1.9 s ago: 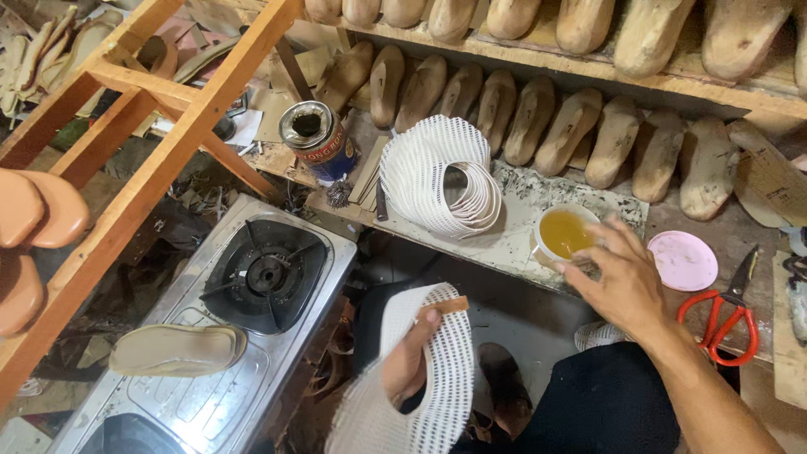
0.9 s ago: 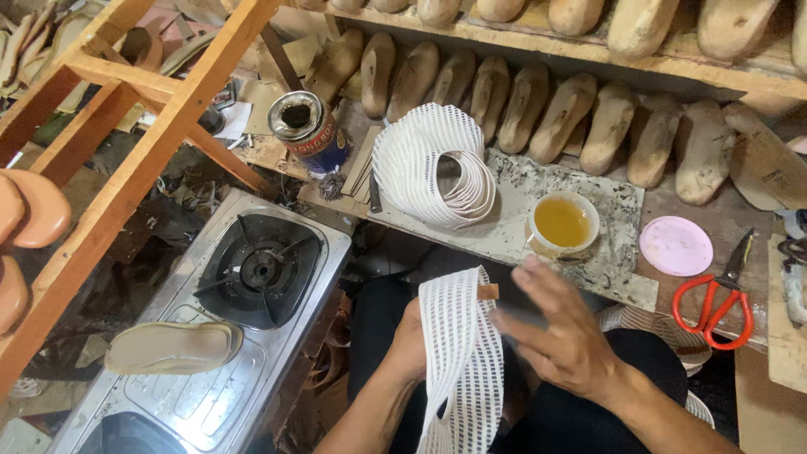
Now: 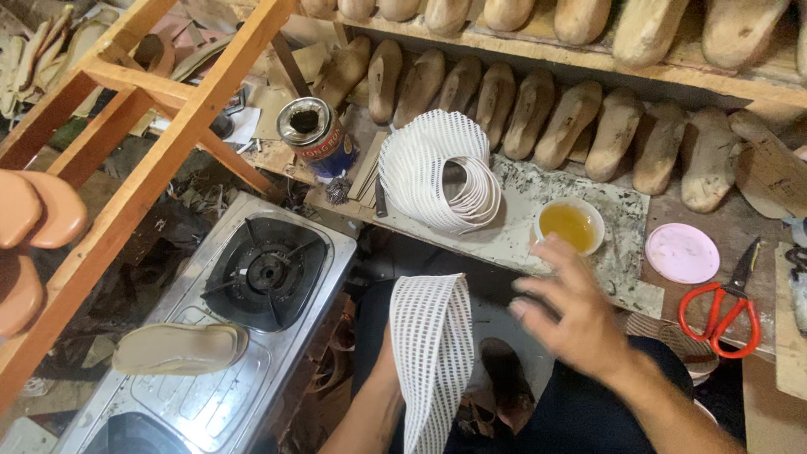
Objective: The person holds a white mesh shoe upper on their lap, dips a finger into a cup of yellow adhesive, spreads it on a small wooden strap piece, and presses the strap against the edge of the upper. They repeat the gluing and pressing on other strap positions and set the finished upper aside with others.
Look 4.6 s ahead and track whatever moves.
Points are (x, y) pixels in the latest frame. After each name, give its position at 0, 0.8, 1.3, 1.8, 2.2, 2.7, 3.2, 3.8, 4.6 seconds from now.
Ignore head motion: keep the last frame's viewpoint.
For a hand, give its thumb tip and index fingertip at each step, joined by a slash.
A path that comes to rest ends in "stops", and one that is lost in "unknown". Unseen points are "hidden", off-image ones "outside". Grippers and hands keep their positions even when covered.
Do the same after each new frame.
white mesh shoe upper with brown tab: (432, 353) (411, 345) (403, 349) (426, 354) (414, 348) (462, 380) (457, 383) (464, 385) (467, 381)
left hand: (423, 305)/(442, 302) (422, 286)/(436, 275) (419, 296)/(426, 294) (454, 302)/(461, 301) (440, 304)/(451, 293) (455, 303)/(466, 302) (454, 302)/(462, 296) (459, 305)/(475, 311) (459, 331)/(476, 342)
right hand: (520, 312)/(523, 291) (528, 326)/(501, 307) (555, 255)/(567, 233) (497, 353)/(484, 323) (511, 348)/(490, 332) (531, 267)/(545, 235) (541, 298)/(547, 285) (518, 344)/(492, 323) (528, 298)/(527, 268)

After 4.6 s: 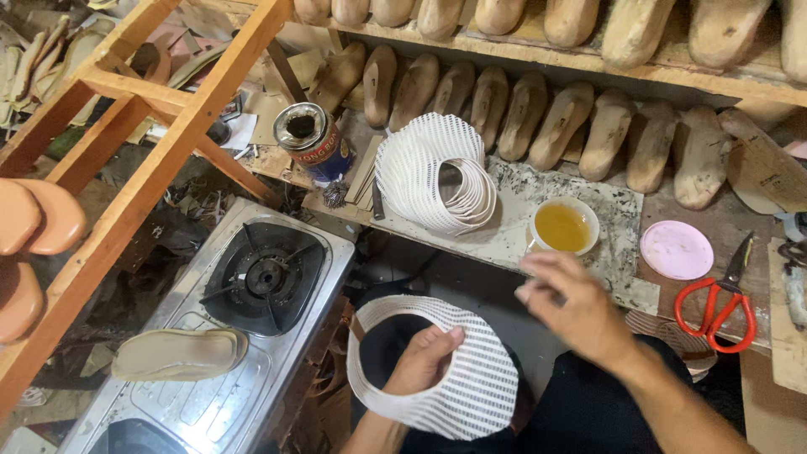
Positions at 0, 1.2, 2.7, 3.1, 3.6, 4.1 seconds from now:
left hand: (458, 332)/(475, 343) (444, 321)/(457, 324) (469, 338)/(486, 346) (464, 330)/(480, 337) (468, 332)/(486, 340) (451, 333)/(471, 341)
right hand: (526, 298)/(524, 268) (539, 260)/(560, 233) (525, 343)/(498, 330) (521, 346)/(497, 330) (506, 342)/(498, 300) (546, 256)/(561, 231)

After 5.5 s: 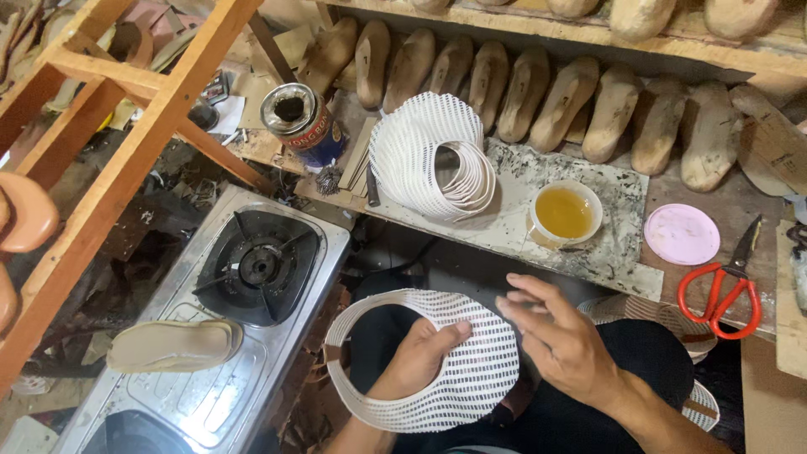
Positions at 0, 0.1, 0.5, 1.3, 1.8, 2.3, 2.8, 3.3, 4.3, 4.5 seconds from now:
white mesh shoe upper with brown tab: (467, 372) (472, 378) (471, 388) (454, 374) (461, 385) (460, 389) (437, 350) (462, 368) (451, 361) (453, 359)
left hand: (467, 327)/(484, 324) (472, 333)/(488, 326) (475, 344)/(491, 333) (456, 325)/(467, 321) (472, 339)/(487, 328) (474, 352)/(488, 342) (425, 293)/(439, 295) (459, 332)/(473, 307) (445, 316)/(460, 321) (442, 311)/(458, 310)
right hand: (521, 328)/(501, 301) (520, 331)/(492, 306) (525, 326)/(494, 306) (552, 238)/(567, 210) (516, 327)/(495, 302) (517, 326)/(493, 310) (558, 261)/(562, 235) (507, 318)/(484, 288) (544, 254)/(548, 225) (545, 249)/(563, 214)

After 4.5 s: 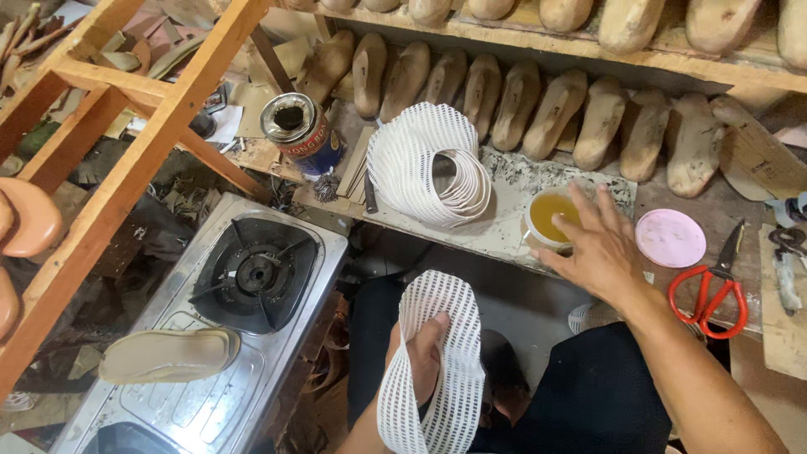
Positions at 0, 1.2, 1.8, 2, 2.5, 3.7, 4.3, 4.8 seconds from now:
white mesh shoe upper with brown tab: (451, 363) (462, 366) (460, 360) (473, 363) (460, 356) (477, 351) (464, 342) (474, 351)
left hand: (440, 316)/(456, 314) (464, 332)/(475, 312) (454, 315)/(462, 305) (481, 326)/(483, 323) (455, 320)/(461, 315) (476, 321)/(483, 318) (463, 314)/(479, 325) (483, 324)/(489, 348)
right hand: (539, 254)/(556, 219) (514, 322)/(493, 299) (494, 344)/(496, 292) (500, 335)/(500, 284) (545, 250)/(560, 225) (505, 338)/(505, 289) (547, 249)/(562, 233) (521, 325)/(498, 298)

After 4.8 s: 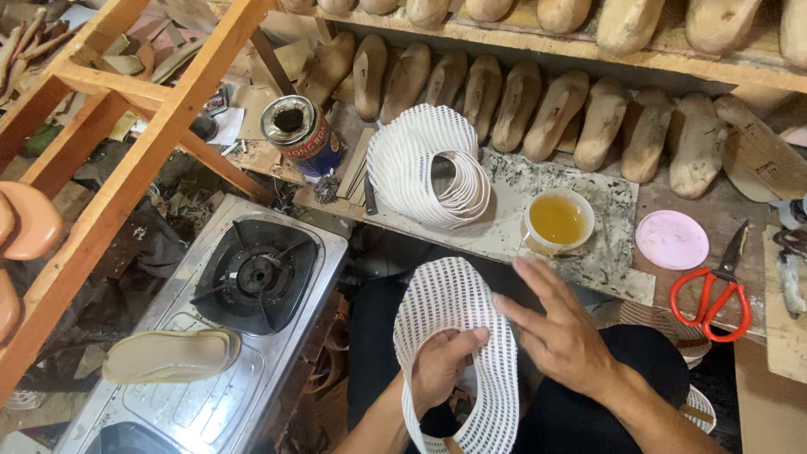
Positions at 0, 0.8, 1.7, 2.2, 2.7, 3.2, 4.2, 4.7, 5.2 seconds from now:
left hand: (483, 326)/(489, 350) (475, 331)/(484, 345) (475, 331)/(482, 343) (477, 336)/(488, 346) (471, 341)/(487, 340) (467, 325)/(475, 337) (465, 319)/(478, 342) (458, 311)/(471, 314) (468, 331)/(477, 339)
right hand: (521, 327)/(497, 300) (517, 332)/(510, 290) (543, 244)/(563, 223) (518, 351)/(504, 320) (525, 349)/(499, 335) (555, 268)/(553, 242) (514, 353)/(495, 328) (490, 368)/(495, 314) (544, 253)/(557, 223)

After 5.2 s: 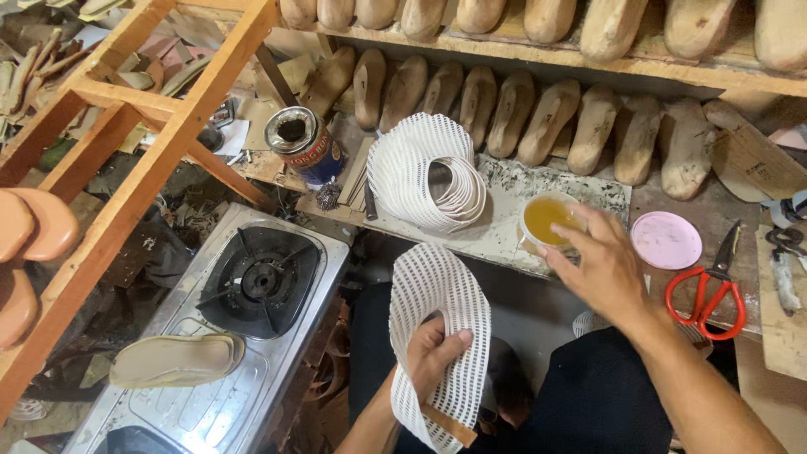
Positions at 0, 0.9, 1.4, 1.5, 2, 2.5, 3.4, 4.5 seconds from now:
white mesh shoe upper with brown tab: (459, 353) (464, 350) (456, 344) (457, 346) (400, 352) (391, 336) (400, 336) (407, 337)
left hand: (467, 333)/(477, 341) (477, 329)/(491, 333) (463, 315)/(472, 318) (458, 315)/(472, 318) (466, 333)/(477, 336) (457, 336)/(467, 345) (466, 330)/(473, 340) (469, 322)/(479, 325)
right hand: (541, 255)/(553, 226) (509, 353)/(488, 328) (516, 357)/(491, 348) (508, 359)/(499, 322) (506, 331)/(502, 295) (535, 251)/(554, 227) (535, 296)/(540, 287) (519, 395)/(491, 387)

